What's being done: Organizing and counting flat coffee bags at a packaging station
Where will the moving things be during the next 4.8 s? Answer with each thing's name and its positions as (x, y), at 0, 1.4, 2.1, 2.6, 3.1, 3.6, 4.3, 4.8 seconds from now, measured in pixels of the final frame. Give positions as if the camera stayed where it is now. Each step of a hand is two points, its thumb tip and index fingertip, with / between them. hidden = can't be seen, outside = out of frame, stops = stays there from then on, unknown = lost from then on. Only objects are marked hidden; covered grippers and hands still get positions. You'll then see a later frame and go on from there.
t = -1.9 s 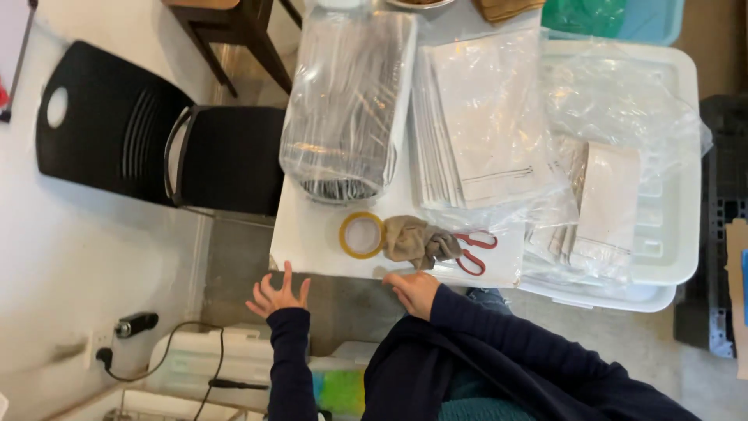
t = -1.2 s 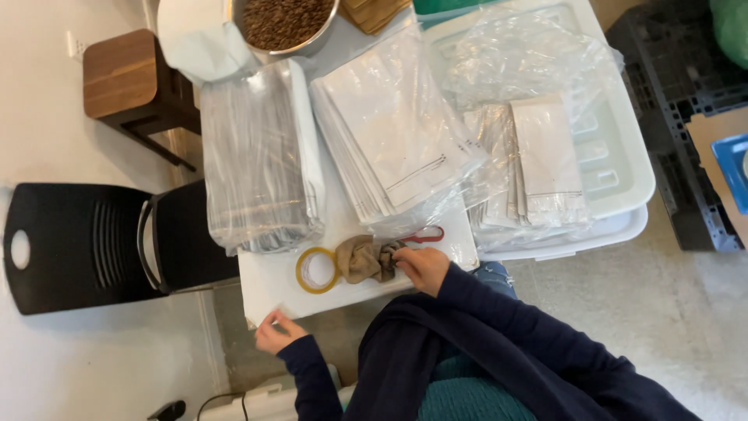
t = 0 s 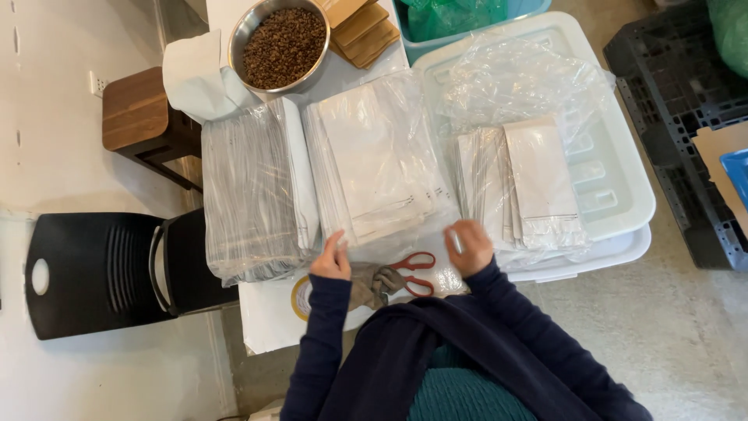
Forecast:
stack of flat white coffee bags: (374, 164) (373, 160) (392, 181) (375, 145) (395, 218) (382, 301) (386, 215) (382, 222)
clear plastic sleeve of white bags: (380, 170) (381, 158) (378, 142) stops
left hand: (343, 243)/(343, 233) (376, 189)/(349, 186) (384, 201)/(367, 204) (361, 162)/(364, 150) (380, 215)/(365, 214) (358, 296)/(372, 292) (373, 256)/(362, 218) (388, 227)/(361, 215)
right hand: (445, 230)/(447, 231) (394, 177)/(422, 167) (416, 201)/(412, 201) (385, 156)/(387, 153) (408, 220)/(408, 221) (386, 301)/(380, 288) (395, 263)/(419, 210) (393, 231)/(389, 200)

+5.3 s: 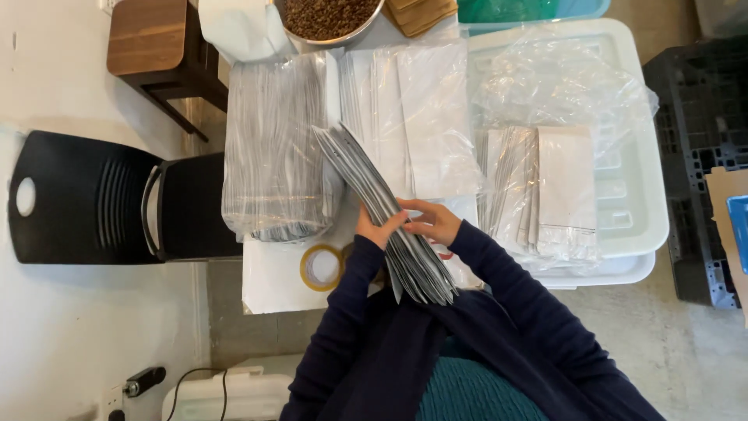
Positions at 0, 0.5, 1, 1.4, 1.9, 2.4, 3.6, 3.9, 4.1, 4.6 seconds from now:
right hand: (405, 228)/(398, 203) (411, 228)/(404, 207) (422, 220)/(409, 208) (437, 218)/(432, 186) (419, 232)/(419, 206) (427, 219)/(419, 207) (411, 222)/(411, 206) (417, 218)/(411, 207) (422, 212)/(415, 204) (415, 223)/(410, 204)

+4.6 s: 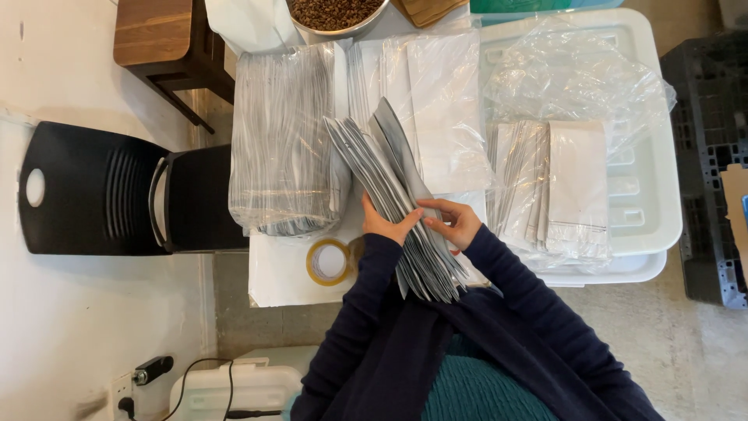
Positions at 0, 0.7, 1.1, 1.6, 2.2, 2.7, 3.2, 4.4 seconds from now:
right hand: (426, 218)/(420, 199) (442, 212)/(432, 185) (420, 213)/(419, 197) (432, 216)/(415, 209) (420, 229)/(416, 220) (437, 217)/(428, 217) (434, 214)/(422, 206) (424, 220)/(421, 209)

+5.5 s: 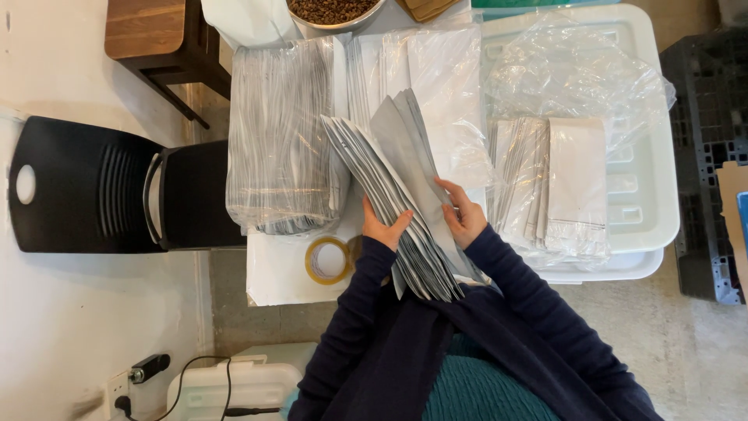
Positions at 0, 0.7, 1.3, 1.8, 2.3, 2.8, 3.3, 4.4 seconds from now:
right hand: (446, 207)/(434, 194) (437, 213)/(419, 199) (423, 220)/(416, 217) (435, 215)/(426, 210) (419, 225)/(412, 207) (433, 211)/(418, 197) (416, 234)/(412, 217) (440, 220)/(415, 207)

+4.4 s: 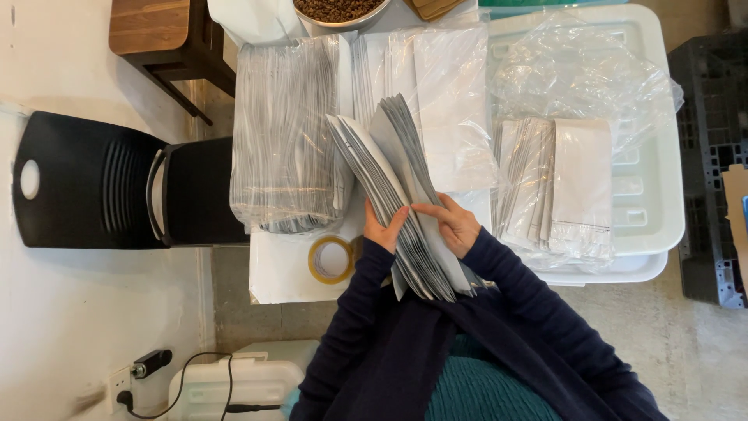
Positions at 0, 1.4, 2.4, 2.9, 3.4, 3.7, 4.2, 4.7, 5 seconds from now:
stack of flat white coffee bags: (387, 206) (387, 206) (390, 206) (382, 200) (375, 195) (391, 195) (387, 198) (397, 198) (403, 196)
smaller stack of flat white coffee bags: (423, 192) (428, 189) (610, 120) (499, 116) stops
right hand: (445, 221)/(420, 207) (434, 220)/(428, 201) (605, 144)/(616, 128) (504, 124)/(513, 112) (524, 142)/(533, 133) (505, 158)/(506, 149) (408, 227)/(414, 200) (435, 214)/(431, 190) (444, 208)/(428, 196)

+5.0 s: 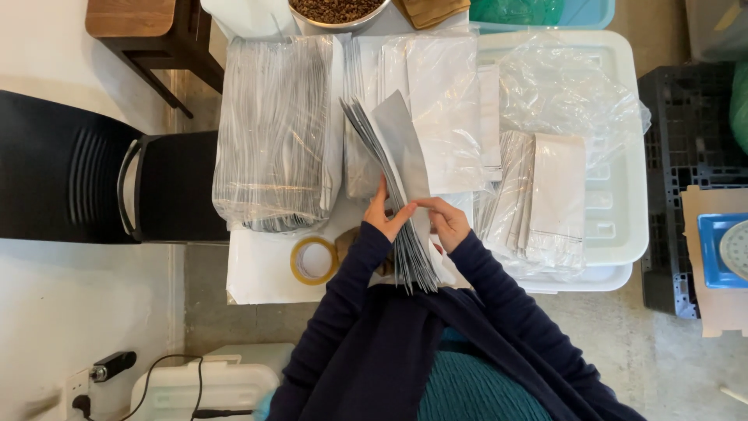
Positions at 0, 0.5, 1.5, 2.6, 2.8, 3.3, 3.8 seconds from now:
stack of flat white coffee bags: (394, 196) (406, 193) (404, 192) (405, 189) (408, 188) stops
right hand: (433, 210)/(418, 199) (426, 224)/(433, 185) (435, 214)/(430, 188) (428, 211)/(424, 187) (440, 209)/(423, 198) (421, 215)/(420, 196) (433, 211)/(428, 196)

